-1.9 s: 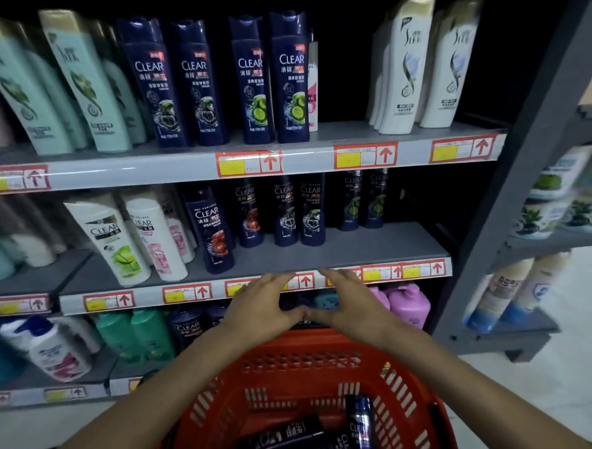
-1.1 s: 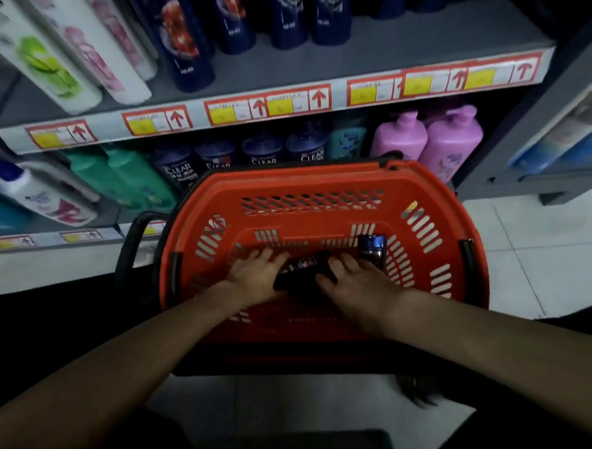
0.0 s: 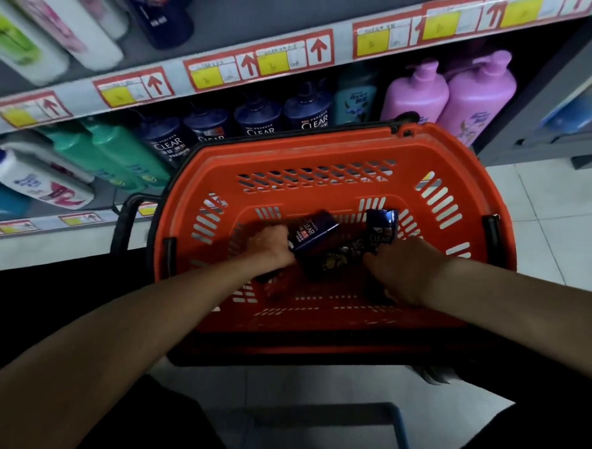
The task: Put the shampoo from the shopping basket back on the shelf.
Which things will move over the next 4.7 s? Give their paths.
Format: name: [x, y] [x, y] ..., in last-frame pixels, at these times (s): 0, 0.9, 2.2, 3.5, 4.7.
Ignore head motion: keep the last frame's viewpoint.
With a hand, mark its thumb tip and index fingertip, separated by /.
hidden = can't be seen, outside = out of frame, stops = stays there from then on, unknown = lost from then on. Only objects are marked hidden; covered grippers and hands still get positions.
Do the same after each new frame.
navy Clear shampoo bottle with silver graphic: [298, 243] [282, 185] [305, 54] outside outside
left hand: [301, 256]/[289, 246] [279, 162]/[309, 177] [301, 111]/[296, 107] outside [273, 235]/[267, 161]
right hand: [386, 279]/[368, 258] [326, 194]/[316, 192] [292, 126]/[313, 76] outside [340, 252]/[338, 162]

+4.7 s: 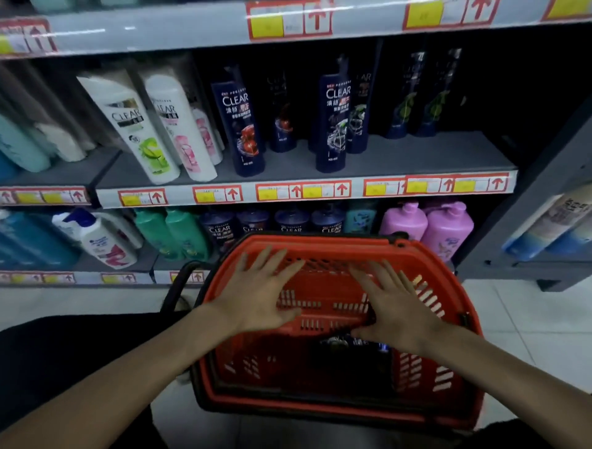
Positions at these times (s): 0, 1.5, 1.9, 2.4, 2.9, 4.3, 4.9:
navy Clear shampoo bottle with lime graphic: [380, 363] [380, 363] [469, 372] [462, 370] [422, 329] [467, 272] [502, 228]
left hand: [301, 310]/[303, 255] [381, 347]/[382, 303] [471, 371]/[450, 344] [461, 369]/[430, 342] [411, 321]/[406, 303] [439, 251]/[431, 257] [492, 223]/[478, 210]
right hand: [350, 330]/[352, 262] [477, 401]/[481, 384] [489, 427]/[472, 401] [489, 430]/[479, 411] [446, 374]/[440, 319] [441, 285]/[434, 260] [449, 250]/[527, 196]

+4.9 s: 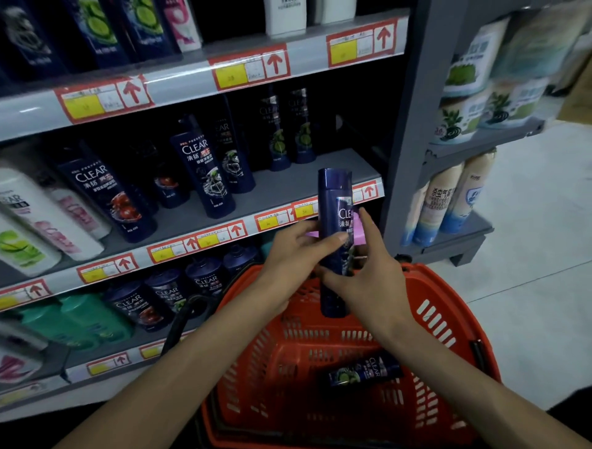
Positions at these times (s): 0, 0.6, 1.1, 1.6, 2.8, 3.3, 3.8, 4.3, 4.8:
navy Clear shampoo bottle with lime graphic: [336, 241] [314, 180] [291, 139] [285, 134] [283, 141] stops
navy Clear shampoo bottle with lime graphic: [359, 372] [359, 372] [359, 372] [359, 372] [359, 372] [359, 372] [359, 372] [373, 362] [355, 354]
left hand: [343, 234]/[336, 223] [310, 184]/[310, 170] [288, 143]/[279, 139] [282, 149]/[266, 142] [319, 242]/[305, 191] [338, 370]/[336, 318] [342, 395]/[354, 345] [352, 397]/[345, 358] [343, 391]/[329, 356]
right hand: [316, 267]/[364, 203] [303, 215]/[325, 194] [282, 169]/[293, 152] [276, 158]/[290, 145] [328, 229]/[347, 175] [376, 395]/[363, 338] [410, 413]/[392, 396] [412, 406]/[396, 388] [392, 406]/[386, 386]

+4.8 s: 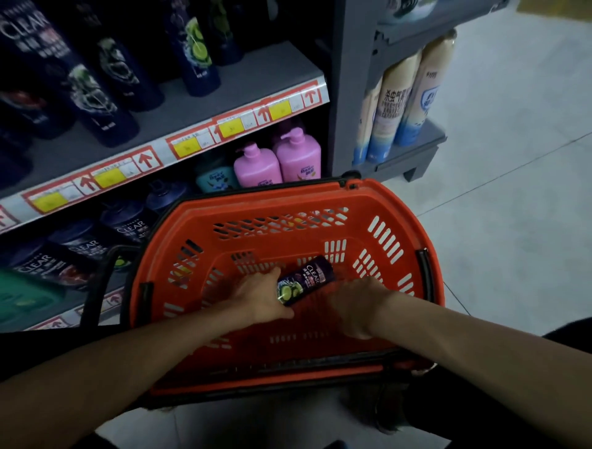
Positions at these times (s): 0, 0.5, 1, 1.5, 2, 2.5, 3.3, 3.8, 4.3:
navy Clear shampoo bottle with lime graphic: [298, 283] [207, 234] [212, 206] [242, 207] [252, 145] [244, 71] [230, 10] [229, 6] [239, 22]
left hand: [296, 316]/[281, 286] [271, 282]/[261, 261] [264, 260]/[248, 203] [247, 257]/[243, 194] [272, 186]/[261, 148] [247, 122]/[244, 92] [225, 47]/[200, 12] [238, 66]/[203, 29] [224, 165]/[200, 89]
right hand: [341, 323]/[336, 305] [268, 256]/[263, 259] [274, 242]/[271, 235] [283, 242]/[281, 225] [264, 173]/[266, 164] [253, 120]/[252, 73] [234, 36]/outside [240, 74]/[260, 10] [259, 165]/[276, 67]

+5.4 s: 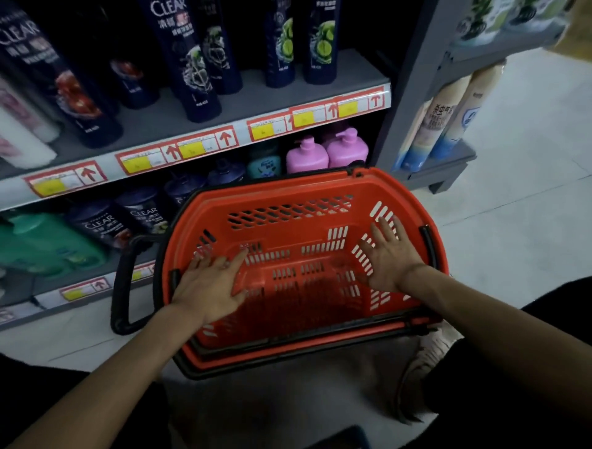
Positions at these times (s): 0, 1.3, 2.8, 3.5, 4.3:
left hand: [247, 290]/[245, 243] [42, 293]/[10, 254] outside outside outside
right hand: [356, 274]/[361, 235] [139, 290]/[128, 240] outside outside outside

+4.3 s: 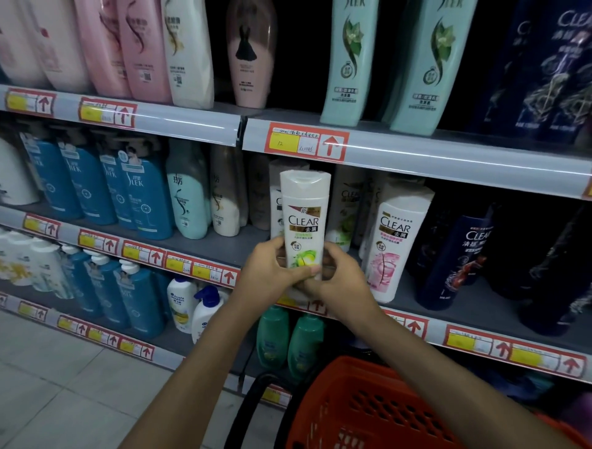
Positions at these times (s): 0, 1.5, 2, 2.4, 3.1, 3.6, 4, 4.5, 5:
white Clear shampoo bottle with lime graphic: [304, 224] hidden hidden hidden [468, 296] [345, 235] [336, 223] [338, 220] [348, 218]
white Clear shampoo bottle with lime graphic: [346, 208] hidden hidden hidden [359, 210] hidden hidden hidden hidden

